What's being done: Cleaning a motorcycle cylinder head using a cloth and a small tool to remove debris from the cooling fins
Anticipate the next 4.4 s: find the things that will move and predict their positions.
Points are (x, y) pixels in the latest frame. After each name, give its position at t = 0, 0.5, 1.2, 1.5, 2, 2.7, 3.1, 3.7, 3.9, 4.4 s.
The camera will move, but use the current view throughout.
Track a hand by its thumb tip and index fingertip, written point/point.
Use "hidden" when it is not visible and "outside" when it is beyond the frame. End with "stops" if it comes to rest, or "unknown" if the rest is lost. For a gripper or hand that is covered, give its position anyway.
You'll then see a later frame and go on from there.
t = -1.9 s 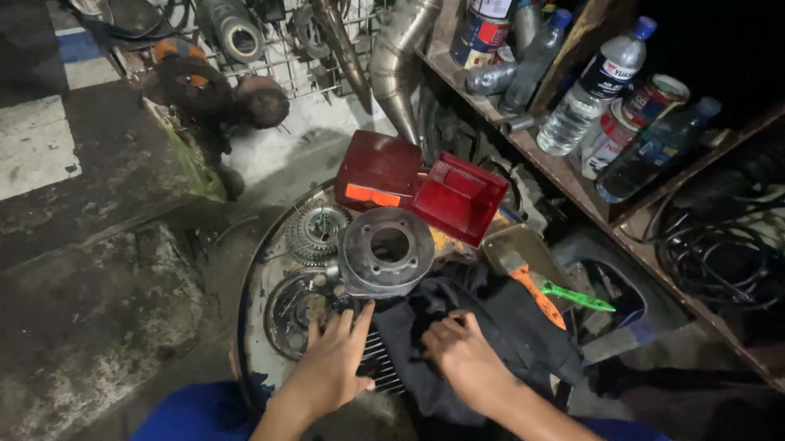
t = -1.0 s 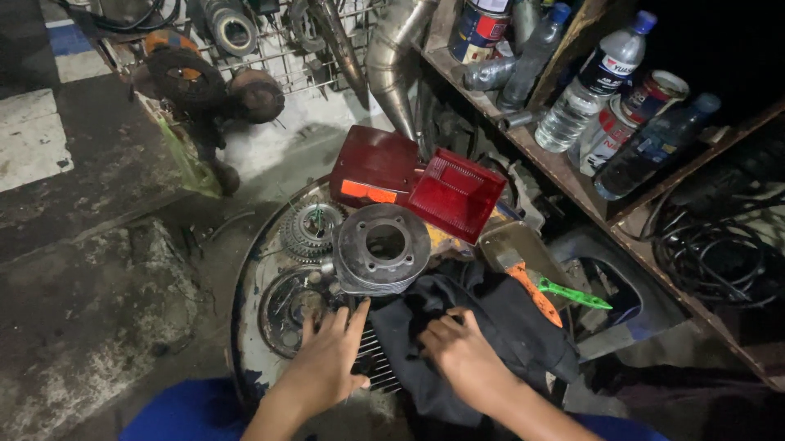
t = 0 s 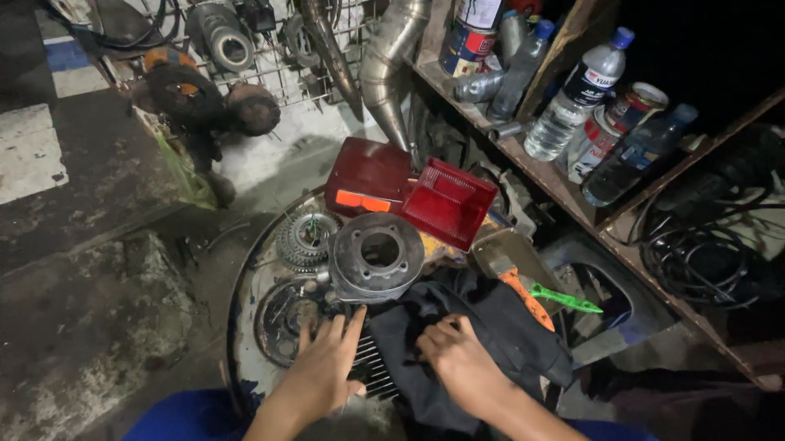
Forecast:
right hand: (417, 356)/(426, 357) (422, 353)/(429, 360) (419, 357)/(428, 358) (413, 359)/(418, 357) (392, 368)/(388, 347) (402, 368)/(394, 345) (398, 386)/(385, 360) (398, 364)/(389, 339) (382, 391)/(373, 370) (385, 381)/(376, 352)

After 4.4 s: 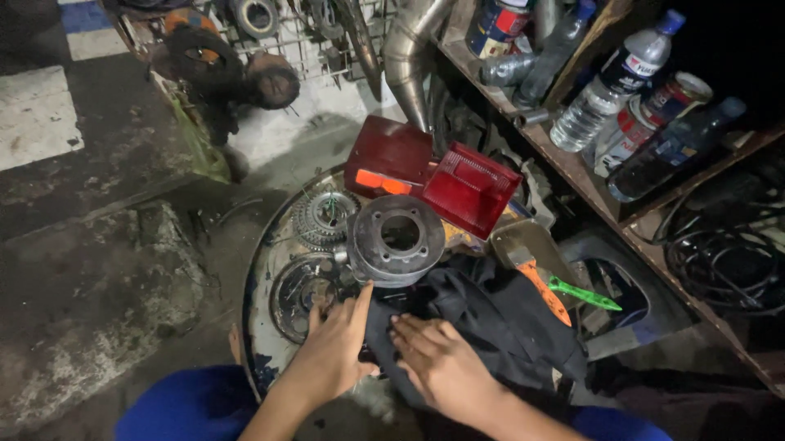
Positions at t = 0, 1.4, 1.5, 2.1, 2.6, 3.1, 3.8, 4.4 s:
left hand: (382, 368)/(371, 280) (378, 381)/(371, 285) (378, 385)/(370, 283) (383, 378)/(373, 281) (383, 381)/(372, 282) (380, 391)/(366, 283) stops
right hand: (399, 364)/(392, 335) (397, 363)/(388, 340) (405, 360)/(397, 336) (415, 353)/(399, 332) (384, 359)/(378, 340) (380, 363)/(372, 346) (400, 357)/(386, 338) (396, 355)/(385, 337)

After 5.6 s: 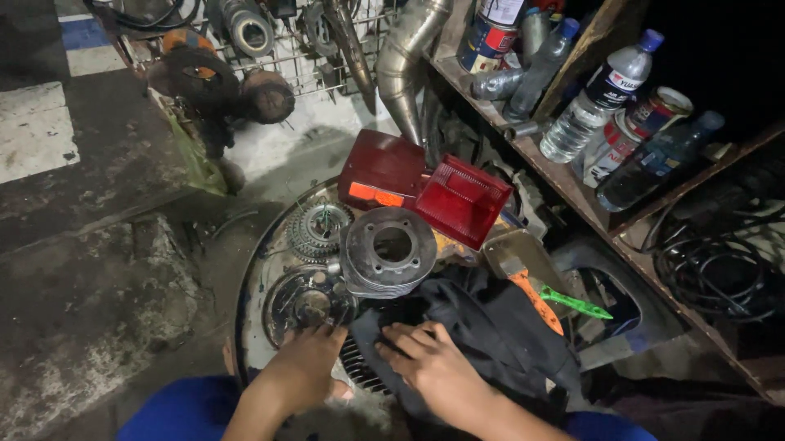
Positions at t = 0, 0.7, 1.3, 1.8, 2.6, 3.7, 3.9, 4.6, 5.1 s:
left hand: (348, 396)/(345, 331) (342, 385)/(342, 337) (342, 384)/(337, 347) (368, 375)/(358, 310) (366, 399)/(352, 298) (386, 396)/(362, 309) (385, 392)/(362, 308) (381, 394)/(363, 304) (379, 395)/(363, 303)
right hand: (392, 370)/(378, 348) (393, 376)/(373, 352) (391, 373)/(376, 349) (410, 366)/(394, 342) (380, 383)/(373, 367) (404, 398)/(392, 368) (390, 412)/(384, 385) (384, 415)/(381, 354) (399, 398)/(405, 341)

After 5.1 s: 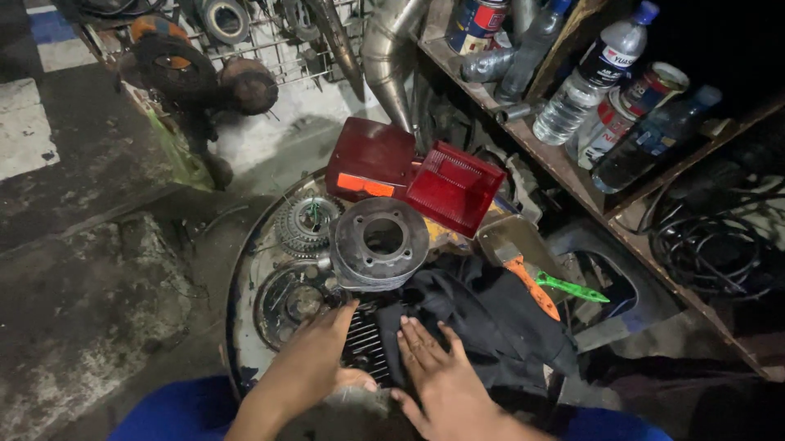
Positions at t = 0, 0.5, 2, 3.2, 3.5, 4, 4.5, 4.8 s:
left hand: (373, 392)/(354, 299) (361, 389)/(353, 302) (364, 387)/(356, 297) (369, 360)/(348, 301) (368, 365)/(348, 300) (370, 363)/(354, 302) (373, 370)/(349, 305) (373, 374)/(352, 307)
right hand: (393, 395)/(398, 337) (385, 400)/(379, 342) (384, 389)/(381, 331) (383, 398)/(376, 338) (390, 394)/(373, 340) (391, 420)/(364, 365) (392, 403)/(377, 345) (391, 396)/(377, 342)

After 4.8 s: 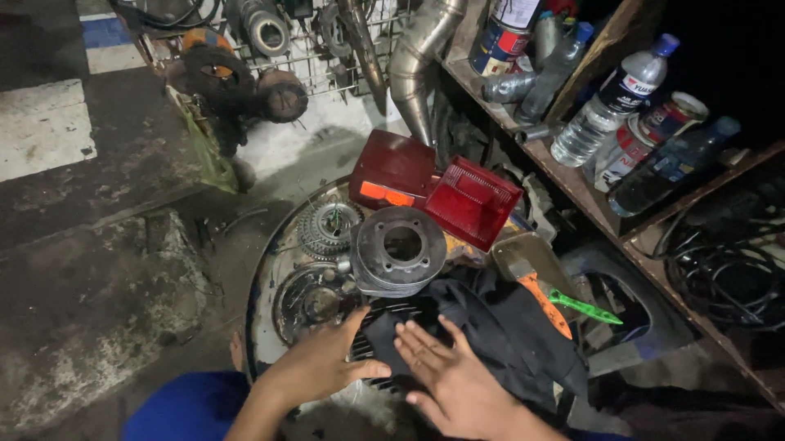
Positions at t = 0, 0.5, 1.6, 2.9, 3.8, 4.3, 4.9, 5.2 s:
right hand: (406, 397)/(394, 343) (389, 423)/(385, 373) (399, 393)/(386, 344) (400, 389)/(392, 336) (403, 392)/(393, 338) (400, 400)/(389, 347) (396, 385)/(389, 335) (396, 379)/(391, 331)

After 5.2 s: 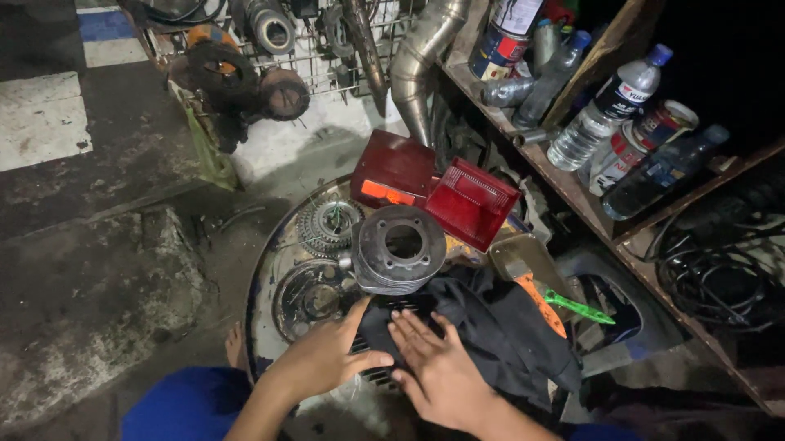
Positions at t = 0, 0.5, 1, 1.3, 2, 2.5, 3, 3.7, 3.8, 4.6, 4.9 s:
black cloth: (472, 343) (474, 343) (476, 340) (476, 340) (480, 337) (476, 340) (478, 342) (492, 349) (493, 349) (495, 359) (494, 367)
left hand: (390, 358)/(374, 294) (390, 356)/(367, 295) (391, 355)/(370, 293) (390, 354)/(366, 292) (390, 349)/(372, 294) (388, 364)/(375, 298) (375, 372)/(373, 304) (388, 376)/(376, 301) (390, 381)/(382, 302) (399, 379)/(381, 301) (397, 384)/(384, 298)
right hand: (395, 375)/(390, 327) (388, 395)/(378, 346) (396, 375)/(391, 328) (403, 376)/(390, 330) (398, 369)/(395, 326) (387, 383)/(383, 337) (402, 358)/(395, 319) (423, 370)/(423, 329) (427, 372)/(427, 334) (480, 323)/(486, 335) (450, 335)/(436, 317)

